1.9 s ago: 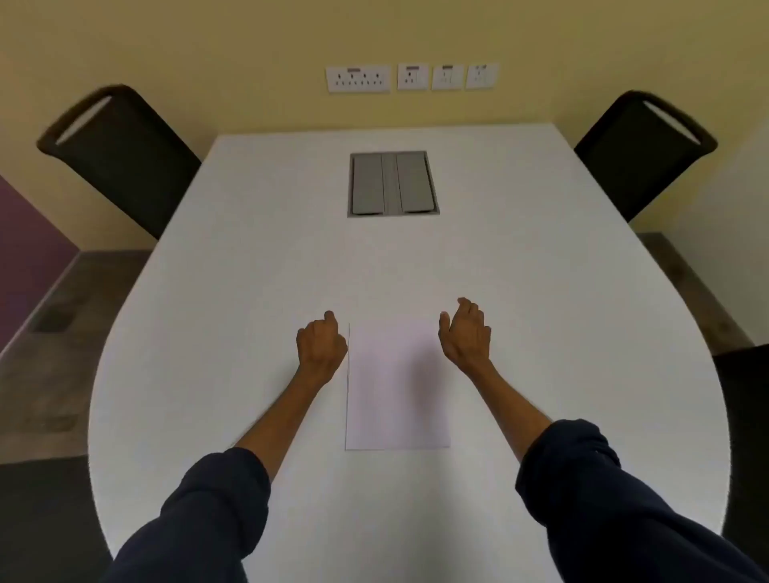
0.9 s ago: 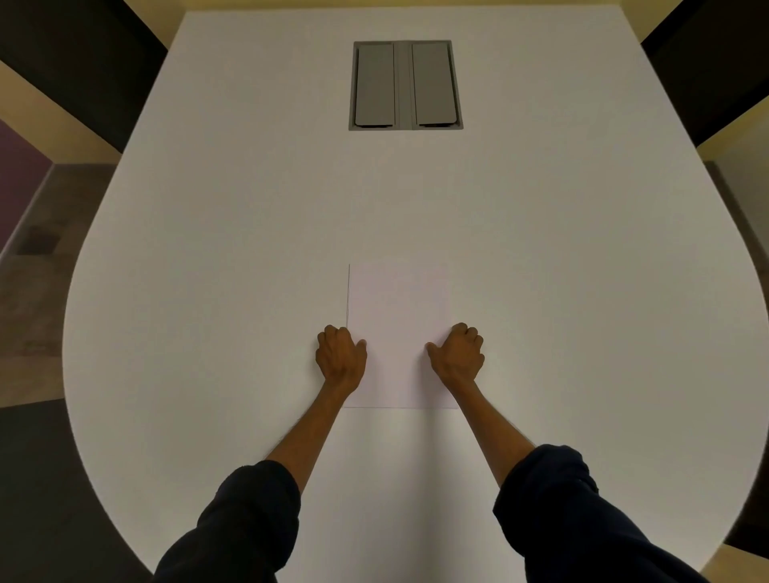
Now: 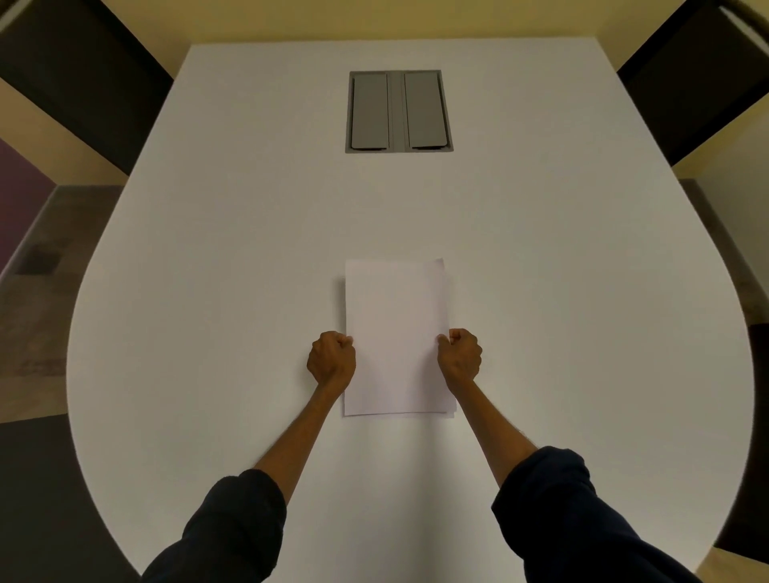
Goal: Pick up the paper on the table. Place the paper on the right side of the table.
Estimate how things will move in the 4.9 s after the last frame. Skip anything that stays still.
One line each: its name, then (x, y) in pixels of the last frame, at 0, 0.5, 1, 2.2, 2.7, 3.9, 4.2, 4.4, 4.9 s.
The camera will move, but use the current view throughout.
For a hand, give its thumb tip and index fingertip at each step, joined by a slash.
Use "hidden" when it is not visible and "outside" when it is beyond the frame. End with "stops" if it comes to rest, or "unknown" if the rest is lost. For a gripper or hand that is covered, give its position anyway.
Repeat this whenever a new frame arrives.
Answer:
white paper sheet: (396, 337) (409, 320) (537, 320) outside outside (674, 340) (644, 363) (630, 366) (635, 365)
left hand: (347, 340)/(348, 348) (347, 317)/(345, 320) (454, 303)/(451, 308) outside outside (673, 388)/(664, 392) (642, 405)/(635, 410) (637, 409)/(625, 413) (661, 390)/(608, 389)
right hand: (444, 338)/(447, 337) (472, 321)/(467, 325) (630, 355)/(615, 359) outside outside (695, 302)/(727, 297) (659, 322)/(683, 317) (653, 328)/(646, 322) (662, 347)/(636, 321)

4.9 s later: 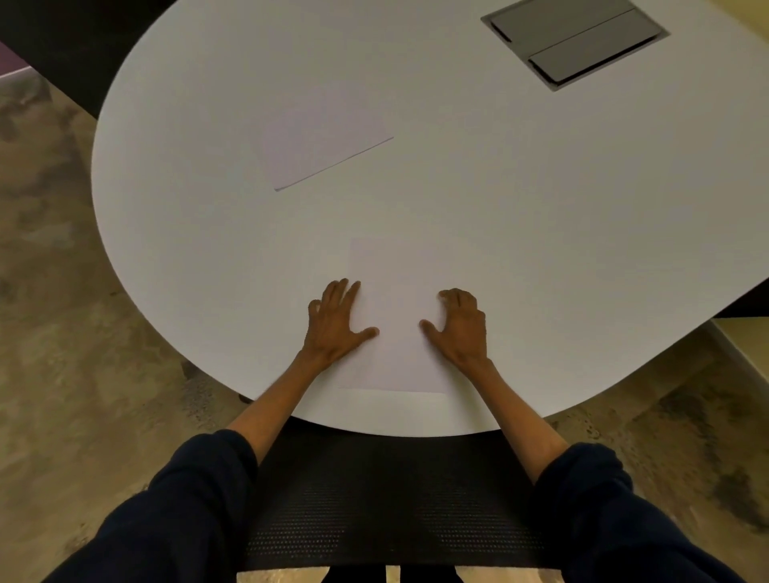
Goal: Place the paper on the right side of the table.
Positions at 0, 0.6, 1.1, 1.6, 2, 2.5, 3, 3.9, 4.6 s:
left hand: (377, 328)/(352, 282) (377, 310)/(343, 270) (240, 258)/(138, 200) outside outside outside outside outside (216, 24)/(228, 15)
right hand: (425, 322)/(444, 297) (422, 310)/(445, 282) (348, 209)/(378, 152) outside outside outside outside outside (269, 81)/(298, 90)

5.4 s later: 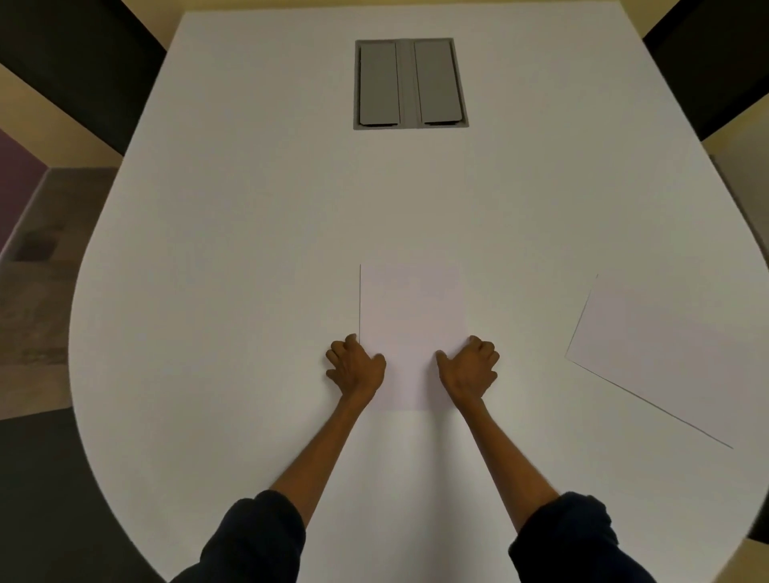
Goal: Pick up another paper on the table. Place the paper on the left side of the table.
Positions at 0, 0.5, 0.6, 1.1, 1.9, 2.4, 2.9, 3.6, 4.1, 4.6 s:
white paper sheet: (412, 335) (413, 335) (413, 335) (412, 334) (420, 314) (571, 271) outside hidden hidden hidden
left hand: (380, 359)/(355, 340) (380, 361)/(358, 341) (379, 361)/(358, 340) (374, 354)/(360, 349) (378, 325)/(365, 335) (499, 277)/(485, 274) outside unknown
right hand: (441, 355)/(470, 347) (440, 359)/(469, 345) (440, 360)/(468, 345) (446, 359)/(463, 344) (478, 330)/(479, 330) (651, 324)/(647, 319) outside unknown

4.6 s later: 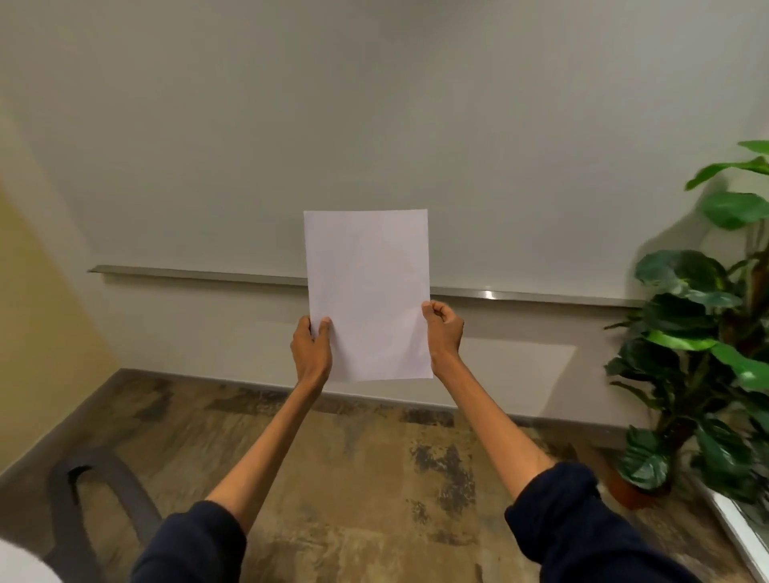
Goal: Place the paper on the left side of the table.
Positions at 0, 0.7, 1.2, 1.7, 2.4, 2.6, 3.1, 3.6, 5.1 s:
white paper sheet: (370, 295) (237, 246) (97, 239) outside outside outside outside outside outside
left hand: (325, 319)/(325, 325) (208, 271)/(211, 282) (65, 262)/(68, 269) outside outside outside outside outside outside
right hand: (424, 308)/(421, 308) (279, 248)/(277, 248) (144, 237)/(142, 239) (1, 248)/outside outside outside outside outside outside

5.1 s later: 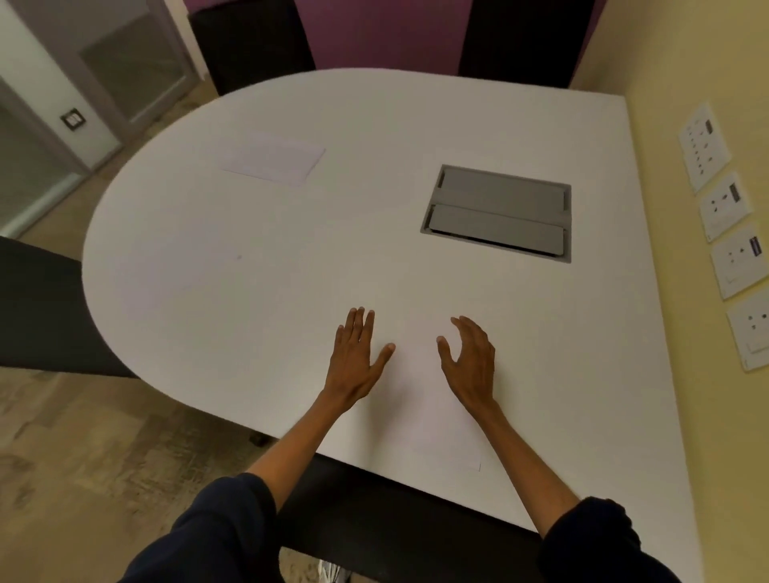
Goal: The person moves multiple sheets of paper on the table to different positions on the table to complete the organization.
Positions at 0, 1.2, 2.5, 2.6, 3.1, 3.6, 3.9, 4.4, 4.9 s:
left hand: (390, 344)/(368, 310) outside outside outside outside outside outside outside (184, 1)/outside
right hand: (442, 341)/(454, 323) outside outside outside outside outside outside outside (183, 14)/(196, 16)

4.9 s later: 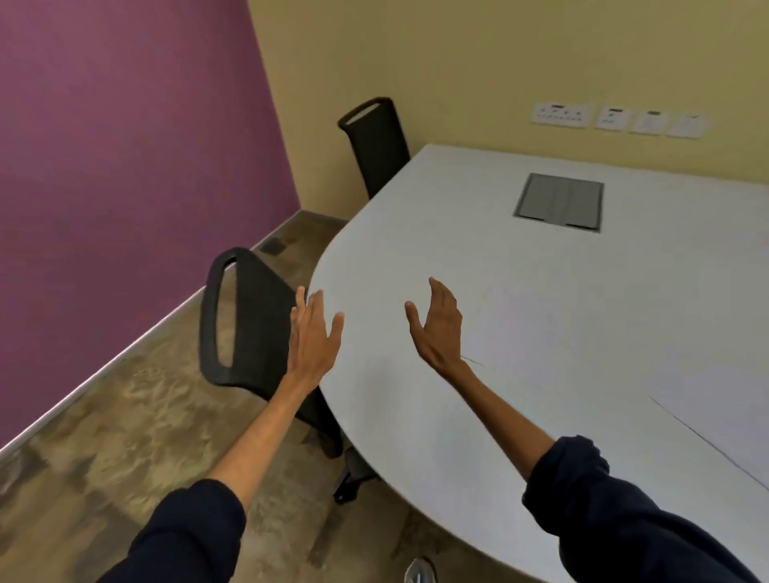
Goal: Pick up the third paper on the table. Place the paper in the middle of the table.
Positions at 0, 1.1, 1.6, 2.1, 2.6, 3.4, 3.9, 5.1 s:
white paper sheet: (517, 327) (517, 327) (517, 327) (512, 332) (519, 314) (443, 233) (298, 239) (192, 191)
left hand: (341, 314)/(318, 292) (464, 306)/(463, 305) (484, 329)/(470, 320) (480, 333)/(475, 322) (482, 306)/(477, 310) (395, 247)/(393, 256) (240, 266)/(243, 276) (144, 205)/(141, 211)
right hand: (412, 303)/(433, 281) (544, 330)/(561, 327) (530, 349)/(555, 355) (534, 353)/(549, 348) (556, 332)/(557, 337) (482, 255)/(481, 257) (345, 258)/(345, 257) (227, 204)/(226, 208)

